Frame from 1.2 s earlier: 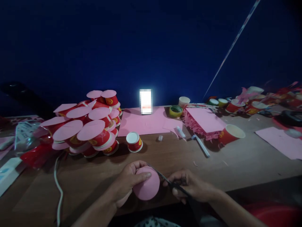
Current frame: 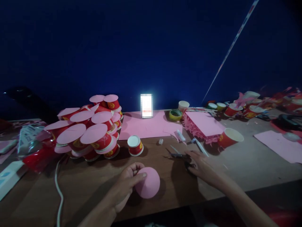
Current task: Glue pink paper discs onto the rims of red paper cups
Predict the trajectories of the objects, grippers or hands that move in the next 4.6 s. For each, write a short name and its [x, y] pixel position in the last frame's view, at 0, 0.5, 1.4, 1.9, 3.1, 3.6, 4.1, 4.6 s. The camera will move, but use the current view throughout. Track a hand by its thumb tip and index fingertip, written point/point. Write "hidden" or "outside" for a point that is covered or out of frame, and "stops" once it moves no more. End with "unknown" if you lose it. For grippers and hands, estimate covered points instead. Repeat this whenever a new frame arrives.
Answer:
pink paper disc: [148, 182] [148, 175] [155, 168] [154, 174] [154, 165] [154, 166] [173, 144] [173, 138]
left hand: [147, 172]/[144, 170] [145, 169]/[146, 163] [151, 169]/[149, 161] [152, 172]/[150, 164] [150, 169]/[146, 162] [154, 171]/[149, 161] [136, 154]/[126, 143] [133, 149]/[131, 148]
right hand: [192, 165]/[185, 153] [194, 157]/[187, 150] [161, 171]/[161, 154] [158, 172]/[159, 155] [156, 168]/[158, 154] [157, 171]/[157, 155] [174, 147]/[177, 133] [173, 142]/[176, 131]

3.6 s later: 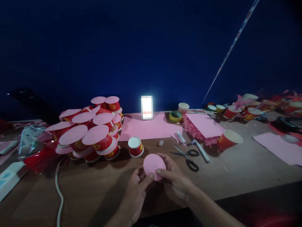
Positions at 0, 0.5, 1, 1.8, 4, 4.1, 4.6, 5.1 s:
pink paper disc: [154, 167] [173, 145] [173, 140] [175, 129] hidden hidden hidden hidden
red paper cup: [136, 147] [136, 147] [140, 150] [142, 161] stops
left hand: [154, 172]/[149, 162] [137, 155]/[127, 145] [134, 151]/[132, 149] [140, 165]/[138, 151] unknown
right hand: [157, 172]/[158, 156] [174, 148]/[177, 134] [173, 143]/[176, 132] [163, 134]/[166, 121] [173, 147]/[173, 145] [173, 146]/[173, 145] [180, 137]/[180, 134] [182, 135]/[180, 133]

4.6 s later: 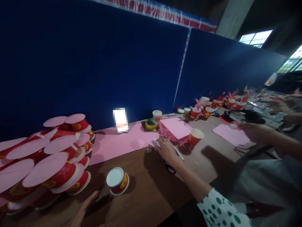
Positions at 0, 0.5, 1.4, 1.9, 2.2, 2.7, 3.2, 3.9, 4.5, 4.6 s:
red paper cup: [118, 181] [118, 181] [123, 165] [121, 165] [116, 166] [121, 168] [126, 168] stops
white glue tube: [157, 144] [156, 140] [139, 149] [140, 154] [140, 156] [139, 155] [138, 158] [137, 162] [139, 158] [140, 157]
right hand: [156, 145]/[156, 142] [157, 142]/[156, 140] [138, 148]/[139, 146] [145, 146]/[145, 153] [144, 148]/[144, 154] [140, 152]/[141, 153] [139, 156]/[138, 157] [136, 161]/[137, 161] [140, 156]/[140, 157] [139, 156]/[139, 157]

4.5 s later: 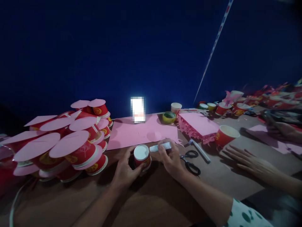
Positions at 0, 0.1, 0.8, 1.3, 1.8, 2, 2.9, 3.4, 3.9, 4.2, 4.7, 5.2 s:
white glue tube: [160, 148] [160, 147] [158, 152] [158, 154] [157, 157] [157, 158] [159, 147] [157, 152] [157, 151] [157, 147] stops
right hand: [160, 145]/[160, 147] [160, 146]/[159, 147] [156, 153]/[156, 152] [155, 155]/[155, 152] [154, 159]/[150, 153] [155, 160]/[150, 154] [158, 146]/[157, 145] [157, 150]/[154, 150] [156, 149]/[154, 149] [157, 146]/[155, 146] [156, 145]/[155, 147] [157, 145]/[156, 149]

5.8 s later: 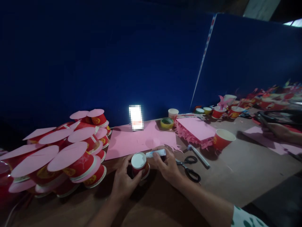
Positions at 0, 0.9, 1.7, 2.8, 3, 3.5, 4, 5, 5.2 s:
left hand: [140, 169]/[136, 155] [141, 168]/[136, 156] [141, 169]/[130, 153] [143, 173]/[139, 156] [145, 172]/[140, 156] stops
right hand: [155, 153]/[154, 153] [155, 154]/[154, 154] [158, 153]/[156, 153] [157, 156]/[156, 153] [158, 156]/[156, 155] [160, 154]/[159, 154] [157, 156]/[155, 156] stops

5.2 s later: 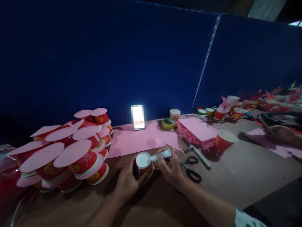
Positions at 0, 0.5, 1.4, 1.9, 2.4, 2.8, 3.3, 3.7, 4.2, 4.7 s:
white glue tube: [161, 156] [161, 156] [159, 162] [159, 162] [162, 158] [162, 156] [159, 157] [165, 147] [170, 145] [157, 158]
right hand: [159, 155]/[158, 157] [159, 157]/[158, 157] [156, 163]/[157, 164] [156, 162]/[157, 162] [159, 157]/[159, 158] [160, 155]/[160, 157] [159, 157]/[160, 156] [163, 147]/[166, 147] [170, 147]/[168, 143] [159, 159]/[159, 154]

